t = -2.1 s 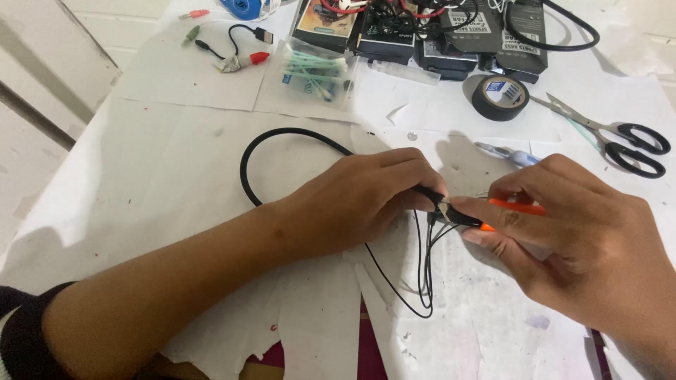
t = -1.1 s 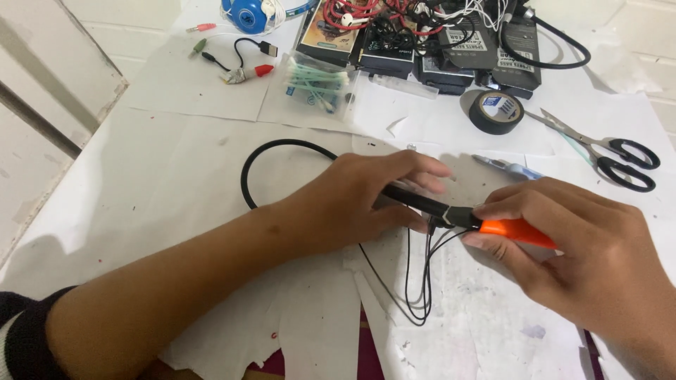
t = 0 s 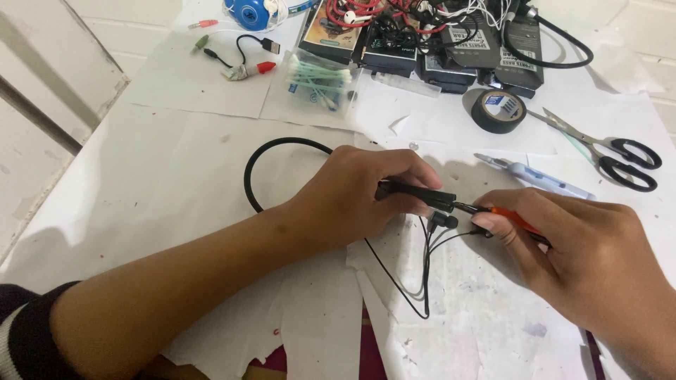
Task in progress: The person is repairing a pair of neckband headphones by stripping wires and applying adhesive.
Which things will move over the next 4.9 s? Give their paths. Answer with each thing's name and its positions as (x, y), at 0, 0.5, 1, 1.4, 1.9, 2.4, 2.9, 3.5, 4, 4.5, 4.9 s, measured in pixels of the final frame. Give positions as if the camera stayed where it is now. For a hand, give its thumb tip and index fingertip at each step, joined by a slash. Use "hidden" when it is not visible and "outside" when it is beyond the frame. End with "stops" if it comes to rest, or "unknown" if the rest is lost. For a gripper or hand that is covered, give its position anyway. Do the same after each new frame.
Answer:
orange utility knife: (513, 218) (514, 218) (515, 219) (511, 227) (606, 180) (555, 180) (536, 153) (548, 154) stops
metal tweezers: hidden hidden hidden hidden (519, 201) (519, 201) (519, 201) (511, 215) (506, 208) (493, 213) (496, 212)
left hand: (425, 209)/(436, 188) (427, 207)/(439, 182) (429, 205)/(443, 184) (425, 204)/(454, 191) (426, 207)/(447, 203) (423, 207)/(444, 208) stops
right hand: (488, 224)/(484, 209) (488, 221)/(484, 203) (486, 223)/(484, 207) (480, 231)/(484, 215) (559, 164)/(558, 164) (522, 160)/(521, 163) (499, 150)/(512, 135) (531, 218)/(511, 214) (494, 223)/(492, 206) (496, 210)/(494, 209) (491, 215)/(494, 214)

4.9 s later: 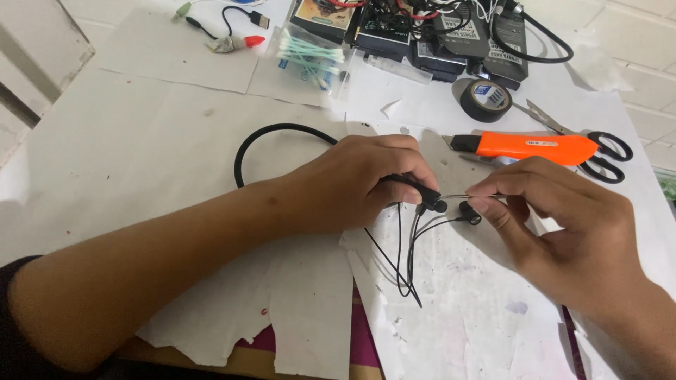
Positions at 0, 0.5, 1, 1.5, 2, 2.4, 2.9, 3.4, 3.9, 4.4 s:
metal tweezers: (481, 196) (485, 198) (463, 191) (458, 200) (456, 196) (453, 194) (455, 199) (469, 202) (481, 197) (477, 202)
right hand: (476, 200)/(479, 199) (471, 201)/(470, 205) (473, 192)/(460, 191) (475, 197)/(462, 199) (475, 196)/(461, 193) (469, 195)/(450, 188) (464, 206)/(457, 194) (464, 204)/(461, 204) (471, 201)/(467, 203) (465, 204)/(464, 199)

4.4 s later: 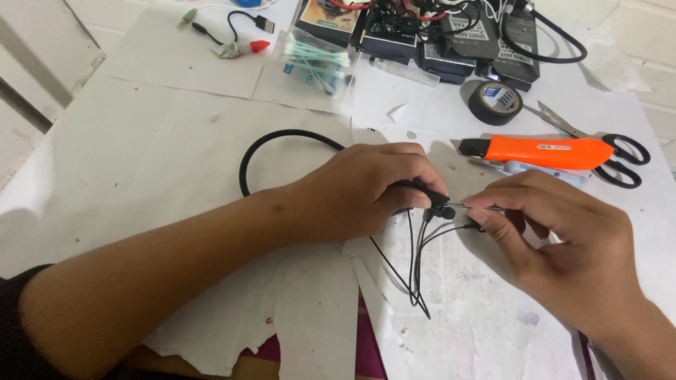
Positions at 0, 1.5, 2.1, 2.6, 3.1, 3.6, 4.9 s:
black neckband headphones: (423, 188) (420, 193) (419, 206) (418, 195) (410, 182) (414, 185) (412, 189)
metal tweezers: (486, 208) (473, 212) (470, 215) (470, 210) (471, 207) (478, 210) (480, 209)
left hand: (421, 194)/(437, 196) (420, 200)/(439, 202) (414, 188)/(444, 189) (424, 206)/(440, 199) (425, 195)/(396, 168) (424, 201)/(408, 169) (419, 204)/(399, 171)
right hand: (474, 209)/(472, 204) (483, 209)/(477, 207) (482, 212)/(476, 211) (488, 208)/(477, 207) (493, 202)/(477, 207) (493, 204)/(476, 207) (495, 214)/(471, 211)

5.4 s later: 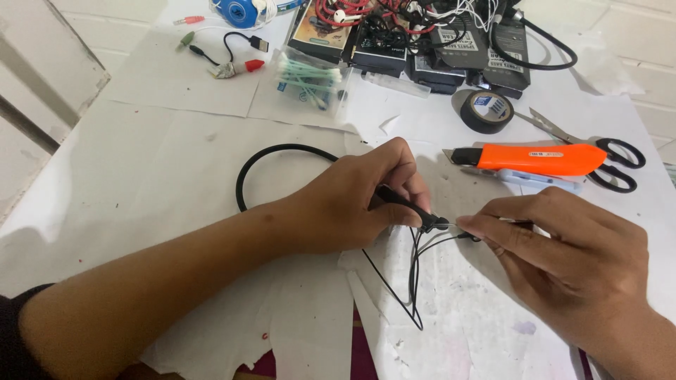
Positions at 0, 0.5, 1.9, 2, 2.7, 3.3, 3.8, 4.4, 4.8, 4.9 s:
metal tweezers: (473, 224) (483, 222) (452, 223) (453, 224) (450, 223) (445, 221) (444, 221) (453, 217) stops
left hand: (414, 219)/(389, 187) (417, 220)/(393, 192) (418, 215)/(392, 186) (418, 214)/(389, 184) (417, 215)/(389, 183) (418, 214)/(390, 183) (420, 216)/(401, 187) (422, 230)/(430, 188) (423, 215)/(442, 202) (424, 215)/(442, 203)
right hand: (493, 222)/(467, 223) (499, 225)/(463, 225) (465, 246)/(464, 225) (467, 243)/(469, 227) (465, 238)/(464, 228) (460, 226)/(459, 219) (455, 224)/(456, 220) (470, 212)/(464, 218) (469, 219)/(468, 218) (469, 220)/(468, 219)

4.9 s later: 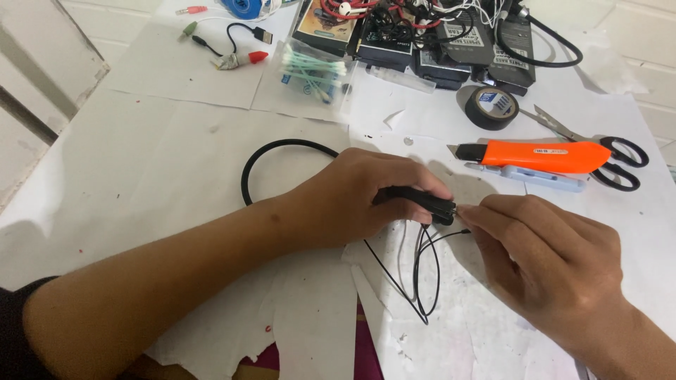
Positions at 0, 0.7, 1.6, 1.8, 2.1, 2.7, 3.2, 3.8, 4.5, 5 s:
metal tweezers: (458, 210) (463, 211) (454, 213) (458, 215) (461, 214) (463, 219) (471, 217) (496, 224) stops
right hand: (473, 215)/(473, 214) (485, 210)/(478, 214) (464, 217)/(469, 219) (473, 212)/(472, 218) (472, 215)/(479, 220) (476, 222)/(478, 223) (482, 218)/(490, 218) (481, 219)/(483, 222) (477, 221)/(478, 221) (476, 219)/(478, 219)

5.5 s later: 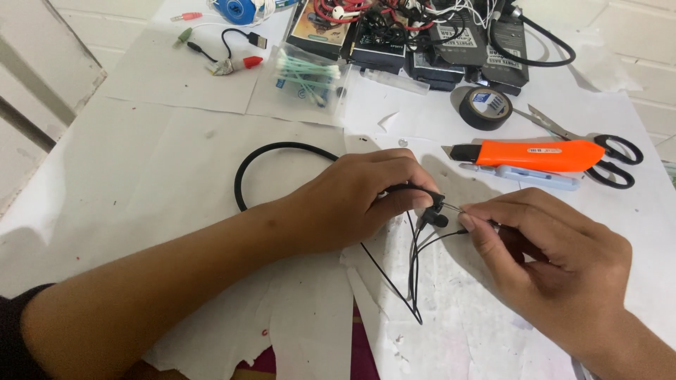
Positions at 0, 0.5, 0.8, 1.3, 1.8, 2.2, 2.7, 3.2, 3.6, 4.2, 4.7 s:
black neckband headphones: (416, 188) (415, 187) (415, 188) (416, 193) (418, 199) (418, 198) (418, 196) (419, 198) (418, 200) stops
metal tweezers: (486, 220) (464, 213) (466, 214) (458, 214) (458, 217) (461, 219) (465, 216) (463, 216) (461, 218) stops
left hand: (426, 197)/(431, 196) (423, 196)/(428, 196) (423, 197)/(428, 197) (424, 204)/(430, 201) (425, 207)/(432, 206) (425, 207)/(433, 207) (424, 208)/(436, 202) (425, 207)/(434, 204) (425, 207)/(432, 208) stops

